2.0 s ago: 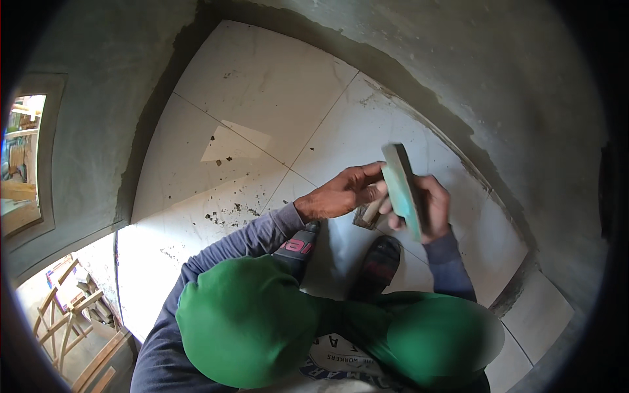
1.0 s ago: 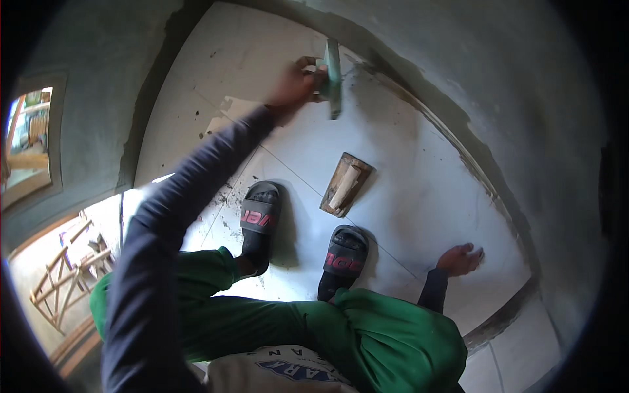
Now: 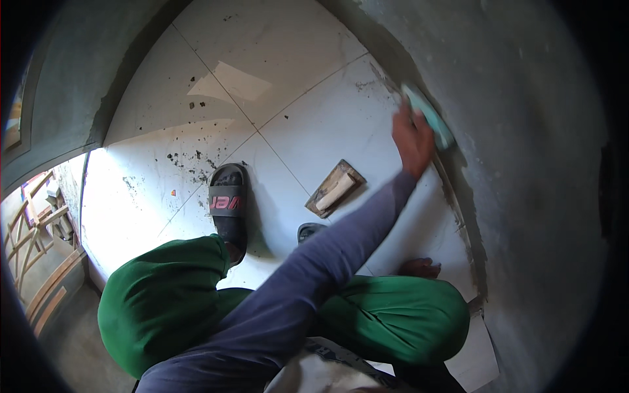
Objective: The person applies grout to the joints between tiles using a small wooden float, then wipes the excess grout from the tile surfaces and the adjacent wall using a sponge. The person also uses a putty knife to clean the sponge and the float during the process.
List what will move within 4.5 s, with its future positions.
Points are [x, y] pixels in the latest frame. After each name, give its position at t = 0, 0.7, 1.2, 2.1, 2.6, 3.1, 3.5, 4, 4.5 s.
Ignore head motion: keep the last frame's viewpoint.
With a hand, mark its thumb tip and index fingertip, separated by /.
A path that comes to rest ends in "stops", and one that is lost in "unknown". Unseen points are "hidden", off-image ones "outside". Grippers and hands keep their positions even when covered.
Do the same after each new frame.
green sponge float: [428, 118] [444, 134] [411, 81] [393, 60] [415, 92] [352, 10] [327, 8] outside outside
left hand: [415, 97]/[399, 84] [423, 117]/[407, 102] [406, 88]/[391, 73] [384, 78]/[368, 65] [399, 80]/[384, 67] [358, 26]/[345, 15] [329, 13]/outside outside outside

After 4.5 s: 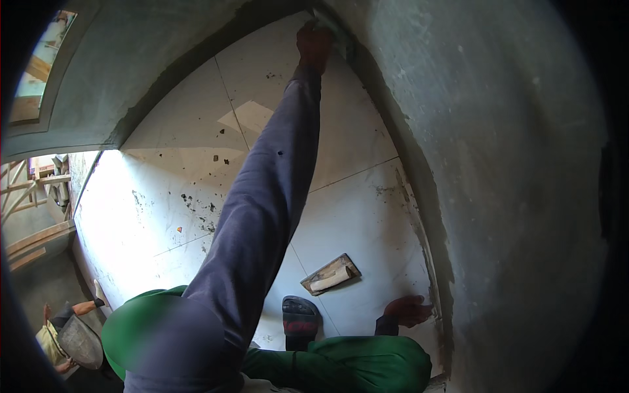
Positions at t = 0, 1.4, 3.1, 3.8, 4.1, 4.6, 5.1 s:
green sponge float: [336, 35] [422, 177] [452, 235] [418, 193] [426, 159] [433, 156] [410, 133]
left hand: [338, 36]/[335, 24] [415, 186]/[408, 171] [443, 227]/[432, 203] [414, 189]/[407, 173] [408, 158]/[404, 153] [422, 155]/[415, 147] [402, 126]/[400, 125]

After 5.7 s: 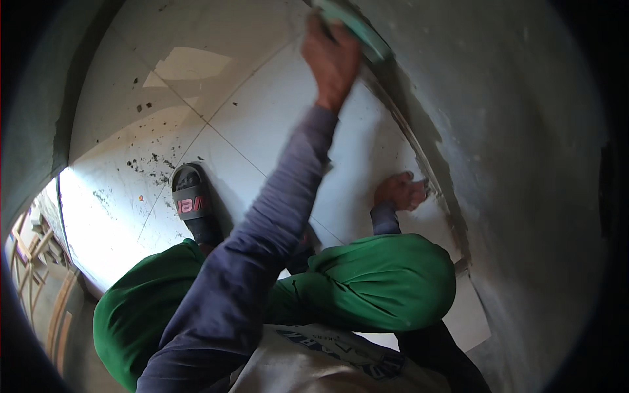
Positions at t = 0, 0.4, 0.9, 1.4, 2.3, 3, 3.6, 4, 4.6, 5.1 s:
green sponge float: [355, 28] [423, 107] [400, 78] [407, 116] [417, 120] [417, 176] [416, 212] [464, 229] [460, 210] [464, 232]
left hand: [355, 26]/[343, 22] [412, 103]/[397, 84] [397, 81]/[382, 68] [398, 103]/[382, 87] [405, 103]/[389, 91] [407, 175]/[414, 168] [381, 206]/[379, 206] [344, 104]/[345, 85] [328, 99]/[328, 72] [317, 84]/[321, 69]
right hand: [410, 172]/[426, 182] [413, 168]/[431, 179] [406, 170]/[416, 182] [403, 168]/[421, 178] [403, 173]/[425, 181] [403, 180]/[410, 182] [420, 225]/[422, 217] [465, 237]/[464, 235] [460, 226]/[460, 225] [465, 237]/[463, 234]

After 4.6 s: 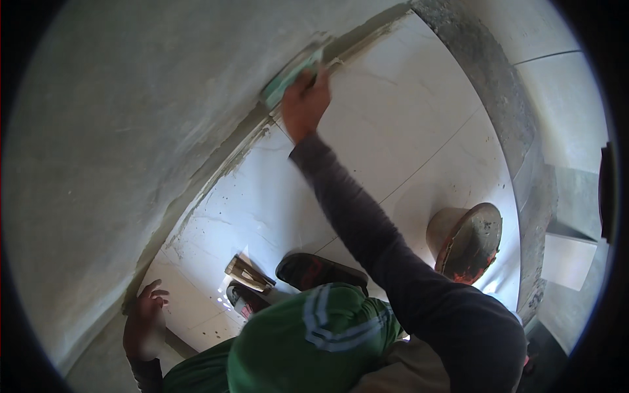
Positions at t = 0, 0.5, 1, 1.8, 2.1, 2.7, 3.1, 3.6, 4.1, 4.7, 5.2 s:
green sponge float: [293, 77] [347, 40] [342, 53] [293, 76] [293, 67] [287, 77] [315, 45] [387, 28] [377, 40] [307, 86] [271, 113]
left hand: [164, 300]/[164, 286] [165, 297]/[167, 283] [175, 300]/[176, 287] [172, 297]/[172, 281] [171, 291]/[171, 274] [170, 279]/[171, 262] [165, 285]/[167, 270] [180, 284]/[183, 271] [185, 288]/[188, 275] [185, 300]/[188, 285] [185, 296]/[188, 280]
right hand: [319, 66]/[325, 60] [352, 37]/[353, 39] [353, 49]/[354, 47] [300, 83]/[306, 71] [306, 73]/[315, 61] [310, 72]/[317, 62] [332, 46]/[336, 40] [394, 25]/[393, 25] [382, 36]/[378, 36] [315, 80]/[318, 73] [276, 109]/[286, 100]

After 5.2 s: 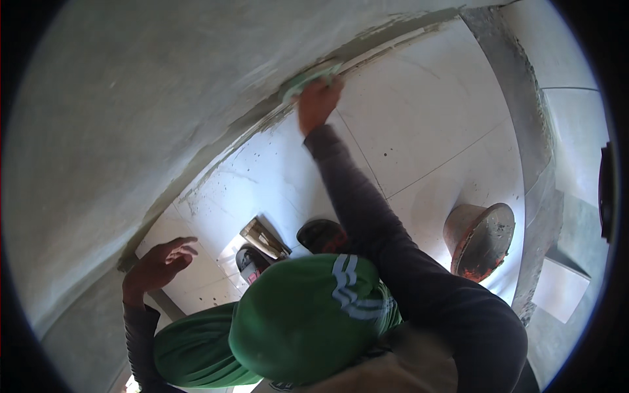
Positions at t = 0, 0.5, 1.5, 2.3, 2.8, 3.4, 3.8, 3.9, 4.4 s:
green sponge float: [312, 81] [336, 117] [243, 133] [259, 100] [274, 91] [264, 96] [281, 101] [257, 120] [219, 157]
left hand: [193, 254]/[198, 239] [191, 250]/[193, 241] [202, 314]/[205, 292] [239, 273]/[239, 254] [227, 274]/[229, 252] [153, 297]/[148, 271] [148, 305]/[144, 279] [149, 306]/[145, 279] [145, 312]/[144, 282]
right hand: [318, 77]/[328, 72] [345, 111]/[346, 104] [254, 132]/[264, 124] [280, 95]/[292, 85] [286, 92]/[295, 81] [258, 106]/[273, 96] [279, 105]/[288, 95] [273, 111]/[281, 101] [230, 152]/[241, 141]

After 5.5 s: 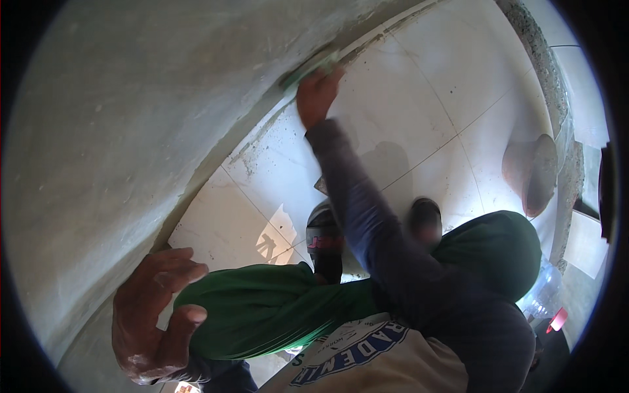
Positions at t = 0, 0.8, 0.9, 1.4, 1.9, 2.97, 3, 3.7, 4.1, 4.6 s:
green sponge float: [311, 72] [267, 123] [338, 80] [407, 44] [383, 48] [258, 141] [252, 149] [243, 169] [234, 175] [260, 143]
left hand: [219, 310]/[199, 267] [227, 308]/[208, 266] [225, 311]/[208, 270] [285, 193]/[289, 188] [306, 199]/[311, 198] [240, 253]/[240, 254] [241, 252]/[241, 253] [240, 255]/[236, 261] stops
right hand: [315, 73]/[322, 68] [284, 115]/[287, 104] [347, 77]/[344, 67] [413, 40]/[407, 31] [382, 53]/[376, 42] [273, 156]/[260, 141] [267, 166]/[253, 153] [260, 181]/[247, 170] [250, 187]/[241, 176] [268, 167]/[259, 156]

